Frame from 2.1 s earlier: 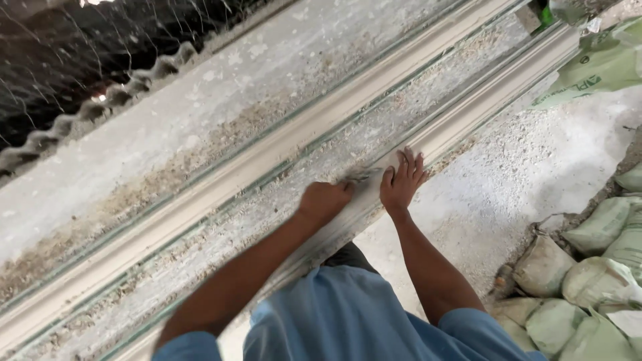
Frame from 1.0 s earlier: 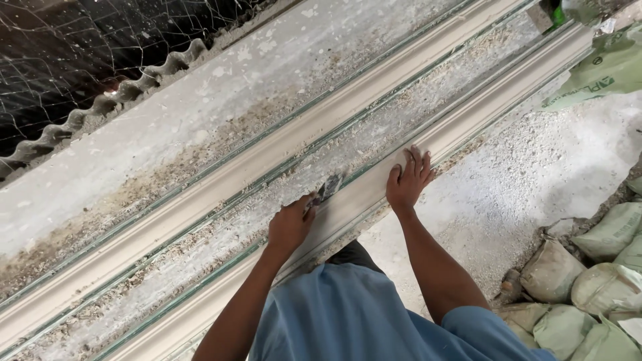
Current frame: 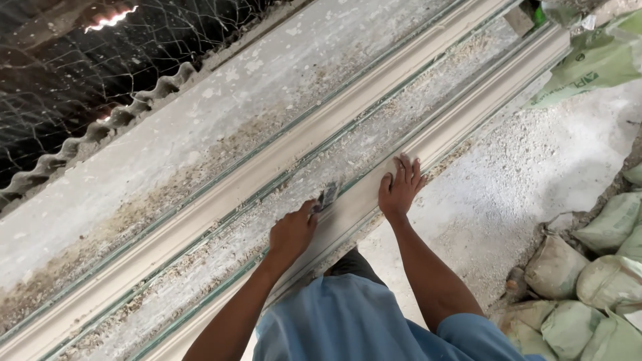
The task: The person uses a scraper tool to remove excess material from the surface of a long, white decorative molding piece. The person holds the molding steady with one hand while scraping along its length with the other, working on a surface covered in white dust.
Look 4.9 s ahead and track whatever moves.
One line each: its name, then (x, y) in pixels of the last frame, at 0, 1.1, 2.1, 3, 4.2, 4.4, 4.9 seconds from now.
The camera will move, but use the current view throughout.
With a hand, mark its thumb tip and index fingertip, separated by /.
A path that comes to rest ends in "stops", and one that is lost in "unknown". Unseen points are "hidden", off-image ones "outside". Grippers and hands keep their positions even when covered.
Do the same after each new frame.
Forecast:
small metal scraper: (325, 199) (367, 168) (376, 182) (337, 208) (378, 177) (360, 190) (402, 158)
left hand: (315, 218)/(315, 205) (352, 186)/(355, 176) (350, 195)/(357, 188) (330, 224)/(320, 222) (372, 193)/(362, 192) (353, 210)/(343, 208) (397, 175)/(388, 177)
right hand: (387, 176)/(393, 159) (391, 176)/(398, 158) (393, 181)/(415, 163) (438, 139)/(451, 123) (440, 142)/(452, 125) stops

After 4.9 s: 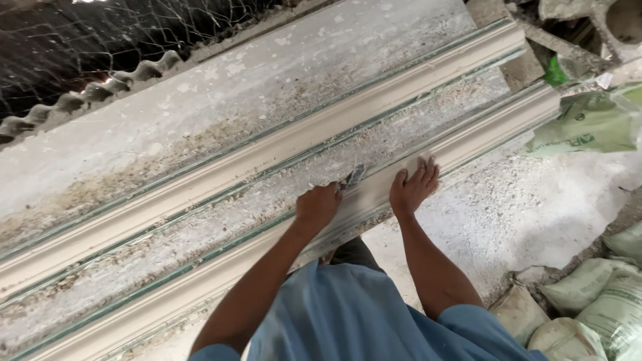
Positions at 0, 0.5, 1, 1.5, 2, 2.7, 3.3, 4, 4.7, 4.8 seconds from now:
small metal scraper: (351, 178) (343, 194) (369, 182) (385, 177) (392, 172) (355, 181) (366, 174) (362, 178) (395, 164) (385, 167)
left hand: (340, 194)/(335, 194) (313, 219)/(331, 200) (344, 199)/(360, 188) (360, 193)/(375, 183) (367, 185)/(379, 177) (342, 198)/(345, 187) (352, 188)/(352, 179) (348, 195)/(349, 183) (383, 179)/(386, 168) (371, 181)/(376, 170)

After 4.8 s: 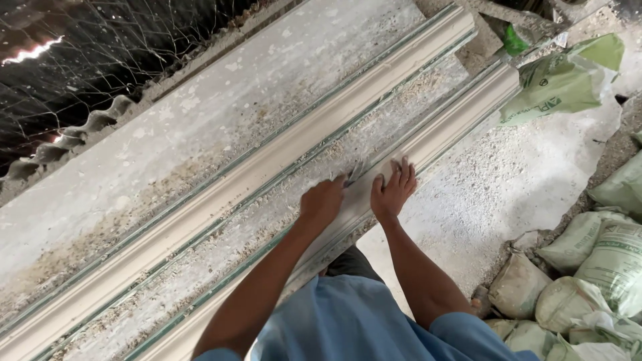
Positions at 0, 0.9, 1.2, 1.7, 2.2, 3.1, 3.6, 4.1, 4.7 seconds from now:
small metal scraper: (351, 175) (380, 173) (367, 181) (369, 178) (388, 161) (394, 155) (401, 148) (370, 164) (387, 148)
left hand: (340, 192)/(343, 180) (362, 191)/(373, 177) (343, 204)/(357, 188) (339, 202)/(358, 187) (360, 185)/(377, 170) (372, 177)/(382, 165) (381, 165)/(394, 153) (364, 180)/(361, 170) (378, 164)/(375, 155)
right hand: (379, 177)/(392, 161) (382, 178)/(397, 162) (383, 178)/(400, 162) (402, 171)/(412, 153) (423, 136)/(422, 120) stops

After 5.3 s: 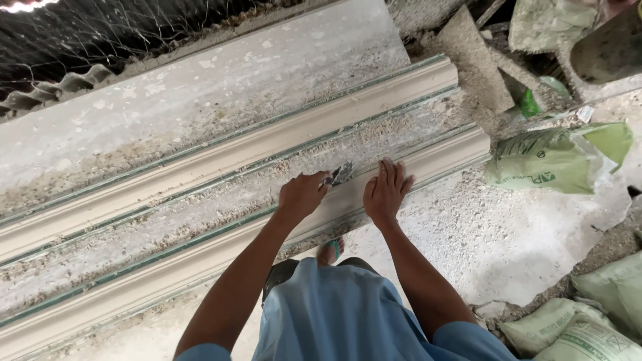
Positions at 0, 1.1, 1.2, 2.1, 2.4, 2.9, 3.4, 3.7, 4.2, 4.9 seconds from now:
small metal scraper: (338, 176) (351, 185) (344, 188) (354, 184) (379, 177) (326, 182) (347, 177) (343, 179) (370, 170) (367, 182)
left hand: (324, 187)/(328, 177) (319, 199)/(343, 189) (311, 202)/(334, 193) (323, 198)/(342, 190) (353, 187)/(369, 181) (311, 193)/(312, 183) (335, 191)/(337, 180) (329, 196)/(331, 185) (352, 186)/(361, 174) (329, 197)/(353, 188)
right hand: (375, 179)/(379, 163) (391, 177)/(396, 161) (395, 177)/(397, 162) (392, 178)/(411, 164) stops

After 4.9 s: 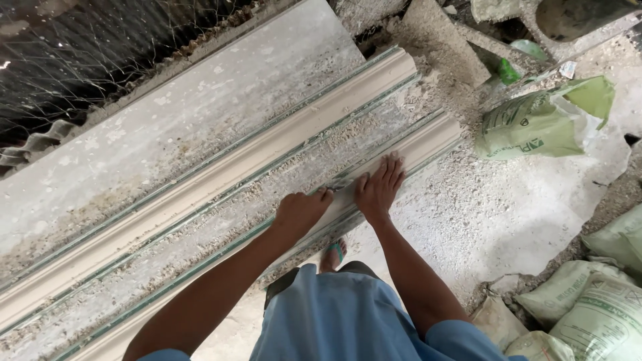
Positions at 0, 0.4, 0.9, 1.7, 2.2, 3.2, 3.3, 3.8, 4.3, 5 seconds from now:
small metal scraper: (338, 186) (364, 172) (350, 175) (307, 189) (329, 175) (349, 185) (341, 190) (356, 183) (381, 170) (343, 180)
left hand: (303, 208)/(325, 194) (336, 183)/(352, 176) (326, 188)/(338, 178) (294, 200)/(298, 187) (314, 186)/(317, 177) (322, 202)/(331, 192) (313, 206)/(325, 196) (330, 201)/(338, 192) (356, 177)/(364, 174) (332, 193)/(331, 187)
right hand: (365, 176)/(383, 158) (363, 177)/(386, 158) (354, 180)/(376, 163) (348, 192)/(371, 174) (367, 182)/(380, 165) (426, 146)/(443, 137) stops

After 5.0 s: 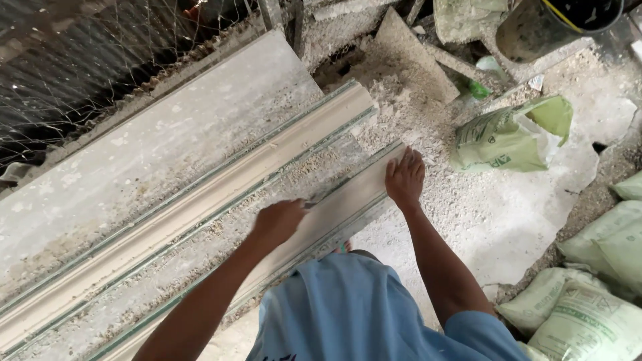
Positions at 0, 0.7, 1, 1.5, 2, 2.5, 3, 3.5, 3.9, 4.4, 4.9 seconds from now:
small metal scraper: (312, 202) (301, 210) (348, 178) (352, 179) (338, 198) (338, 201) (353, 193) (386, 176) (399, 162) stops
left hand: (301, 217)/(301, 210) (289, 223)/(286, 219) (338, 190)/(332, 191) (342, 193)/(335, 193) (310, 222)/(325, 203) (316, 221)/(327, 207) (331, 207)/(337, 203) (367, 188)/(372, 182) (383, 174)/(386, 170) (385, 173)/(385, 171) (385, 174)/(384, 176)
right hand: (393, 162)/(409, 150) (394, 162)/(412, 150) (395, 163)/(413, 150) (401, 165)/(417, 153) (401, 165)/(413, 154) (407, 161)/(411, 158) (408, 164)/(415, 160) (409, 165)/(414, 163) (406, 165)/(413, 157) (404, 164)/(412, 156) (401, 162)/(410, 157)

